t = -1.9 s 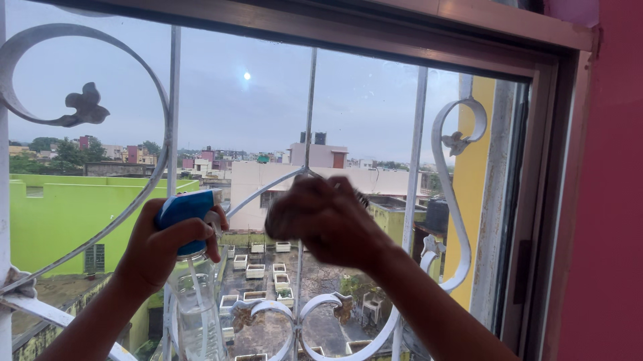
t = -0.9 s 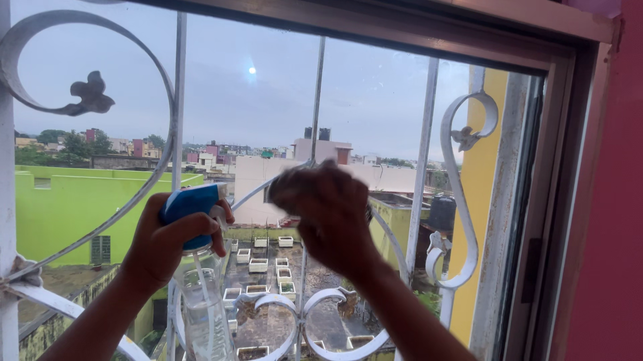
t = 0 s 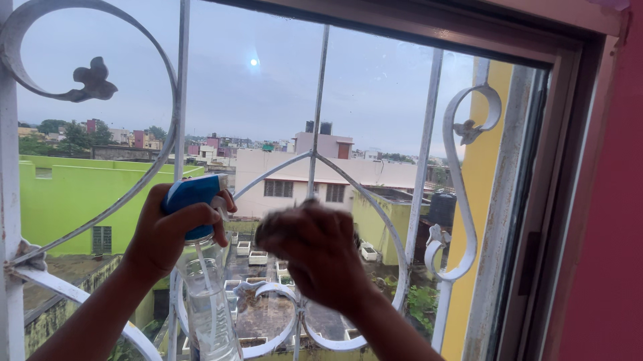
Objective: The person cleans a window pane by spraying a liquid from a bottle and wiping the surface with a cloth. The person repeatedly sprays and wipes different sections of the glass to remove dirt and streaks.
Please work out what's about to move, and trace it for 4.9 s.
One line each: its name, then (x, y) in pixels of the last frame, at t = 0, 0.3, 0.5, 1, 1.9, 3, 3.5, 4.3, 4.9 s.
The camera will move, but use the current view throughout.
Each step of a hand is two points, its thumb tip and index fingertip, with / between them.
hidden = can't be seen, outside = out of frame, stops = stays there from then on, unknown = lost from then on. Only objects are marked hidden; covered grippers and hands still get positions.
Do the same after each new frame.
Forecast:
clear spray bottle with blue trigger head: (204, 266) (200, 264) (199, 264) (203, 272) (200, 267) (201, 276) (204, 278) (202, 283) (205, 278)
crumpled grey-brown cloth: (294, 229) (314, 223) (309, 186) (304, 225) (315, 191) (306, 246) (294, 223) (294, 239) (303, 200)
left hand: (207, 212)/(219, 212) (206, 214)/(218, 213) (205, 214)/(216, 215) (207, 216)/(220, 213) (206, 219)/(223, 213) (205, 225)/(220, 222) (207, 227)/(221, 227) (209, 230)/(220, 232) (207, 232)/(221, 227)
right hand: (287, 248)/(263, 248) (301, 233)/(287, 257) (302, 201)/(284, 200) (296, 234)/(278, 252) (307, 207)/(291, 208) (293, 264)/(286, 280) (292, 237)/(262, 239) (290, 260)/(263, 252) (296, 216)/(292, 203)

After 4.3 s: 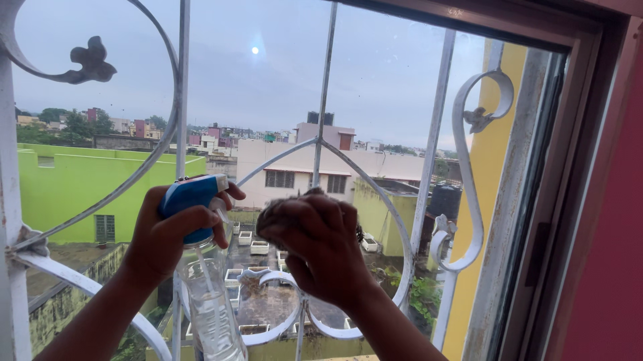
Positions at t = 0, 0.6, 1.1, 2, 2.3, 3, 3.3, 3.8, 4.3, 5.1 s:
clear spray bottle with blue trigger head: (203, 265) (205, 260) (199, 262) (195, 257) (191, 254) (193, 258) (194, 259) (196, 260) (198, 265) (202, 282)
crumpled grey-brown cloth: (296, 222) (306, 181) (293, 223) (295, 205) (292, 222) (283, 251) (294, 210) (284, 256) (288, 222) (279, 231)
left hand: (209, 211)/(221, 214) (208, 213)/(221, 208) (209, 219)/(224, 214) (205, 225)/(221, 206) (197, 227)/(217, 210) (199, 230)/(213, 220) (201, 234)/(221, 214) (209, 234)/(220, 224) (210, 238)/(222, 227) (212, 247)/(220, 228)
right hand: (292, 243)/(265, 234) (299, 197)/(295, 184) (293, 232)/(286, 228) (292, 214)/(288, 211) (287, 230)/(284, 230) (280, 260)/(277, 257) (289, 224)/(286, 218) (280, 276)/(279, 265) (283, 235)/(281, 225) (276, 245)/(274, 236)

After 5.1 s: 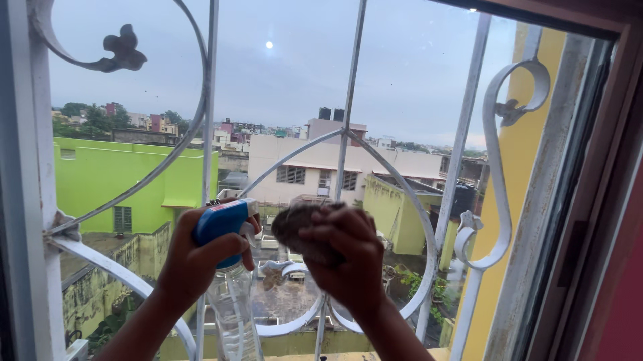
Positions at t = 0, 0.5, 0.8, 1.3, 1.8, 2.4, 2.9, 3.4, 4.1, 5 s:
clear spray bottle with blue trigger head: (229, 279) (227, 283) (225, 291) (227, 288) (227, 286) (225, 302) stops
crumpled grey-brown cloth: (307, 230) (338, 207) (310, 252) (337, 206) (317, 285) (308, 295) (311, 247) (315, 255) (323, 272) (331, 265)
left hand: (240, 244)/(247, 226) (238, 251)/(250, 231) (237, 254)/(250, 236) (238, 255)/(247, 240) (237, 254)/(246, 239) (235, 260)/(249, 238) (235, 261)/(246, 242) (233, 264)/(248, 242) (234, 270)/(248, 251) (234, 271)/(248, 250)
right hand: (304, 244)/(303, 235) (336, 215)/(331, 216) (311, 267)/(306, 260) (331, 225)/(335, 208) (312, 299)/(311, 289) (302, 317)/(298, 306) (305, 261)/(301, 250) (315, 271)/(308, 258) (316, 280)/(311, 282) (320, 280)/(312, 266)

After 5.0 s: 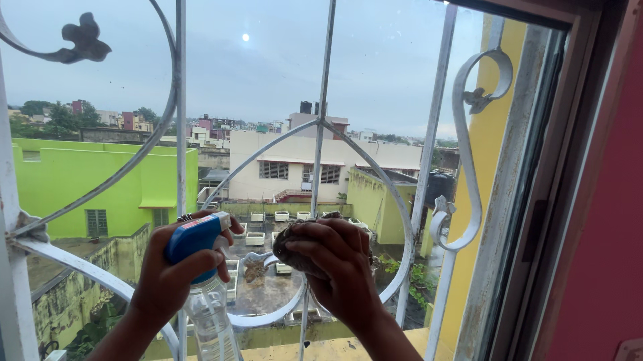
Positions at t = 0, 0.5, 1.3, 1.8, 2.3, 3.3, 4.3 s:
clear spray bottle with blue trigger head: (205, 288) (211, 298) (211, 301) (211, 302) (212, 304) (209, 307) (206, 318)
crumpled grey-brown cloth: (312, 248) (302, 308) (304, 309) (313, 285) (321, 255) (326, 290) (303, 323)
left hand: (213, 258)/(228, 237) (217, 259)/(229, 240) (217, 262)/(231, 244) (216, 263)/(225, 251) (218, 265)/(228, 257) (215, 269)/(223, 256) (210, 279)/(215, 277)
right hand: (302, 264)/(293, 249) (293, 327)/(277, 318) (299, 323)/(287, 313) (303, 298)/(297, 285) (309, 272)/(303, 257) (312, 300)/(308, 285) (294, 337)/(284, 333)

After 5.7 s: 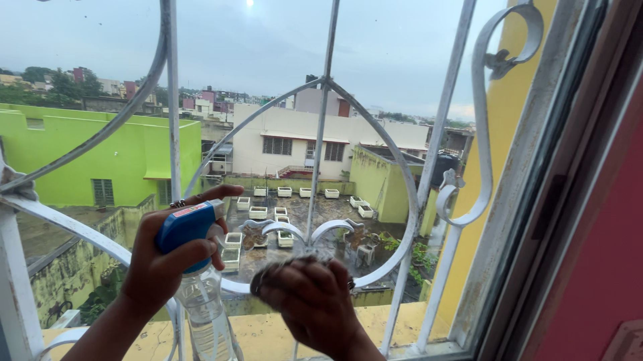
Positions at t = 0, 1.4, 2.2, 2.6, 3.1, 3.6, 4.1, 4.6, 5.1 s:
clear spray bottle with blue trigger head: (200, 281) (213, 311) (211, 324) (210, 323) (213, 321) (212, 325) (212, 325) (214, 325) (207, 327)
crumpled grey-brown cloth: (291, 282) (314, 282) (323, 290) (316, 327) (325, 293) (318, 324) (320, 307) (315, 326) (318, 321)
left hand: (206, 246)/(217, 241) (217, 272)/(227, 260) (216, 286)/(225, 269) (214, 283)/(223, 269) (218, 284)/(223, 272) (220, 284)/(228, 266) (219, 287)/(216, 276) (220, 281)/(227, 266) (216, 288)/(219, 272)
right hand: (274, 298)/(264, 292) (301, 300)/(289, 288) (323, 302)/(318, 286) (318, 332)/(305, 322) (327, 305)/(319, 293) (323, 335)/(310, 326) (319, 323)/(313, 306) (318, 334)/(308, 320) (318, 338)/(310, 321)

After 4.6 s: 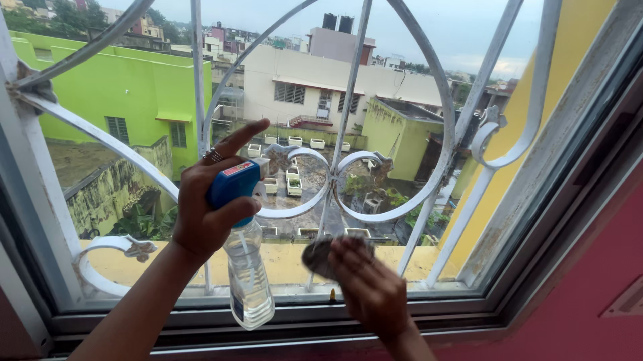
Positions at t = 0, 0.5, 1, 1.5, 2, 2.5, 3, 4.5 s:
clear spray bottle with blue trigger head: (243, 244) (238, 244) (243, 244) (239, 243) (240, 245) (240, 244) (242, 245) (246, 270)
crumpled grey-brown cloth: (336, 258) (339, 253) (327, 297) (343, 181) (326, 292) (346, 182) (316, 275) (312, 294)
left hand: (250, 202)/(255, 190) (246, 208)/(247, 195) (250, 206)/(249, 195) (247, 209)/(250, 190) (247, 211)/(250, 195) (247, 210)/(247, 196) (249, 211)/(252, 192) (270, 238)/(268, 214)
right hand: (338, 265)/(330, 252) (338, 269)/(331, 253) (327, 306)/(319, 299) (338, 198)/(326, 182) (313, 307)/(303, 306) (336, 196)/(325, 182) (302, 291)/(286, 282) (297, 315)/(282, 304)

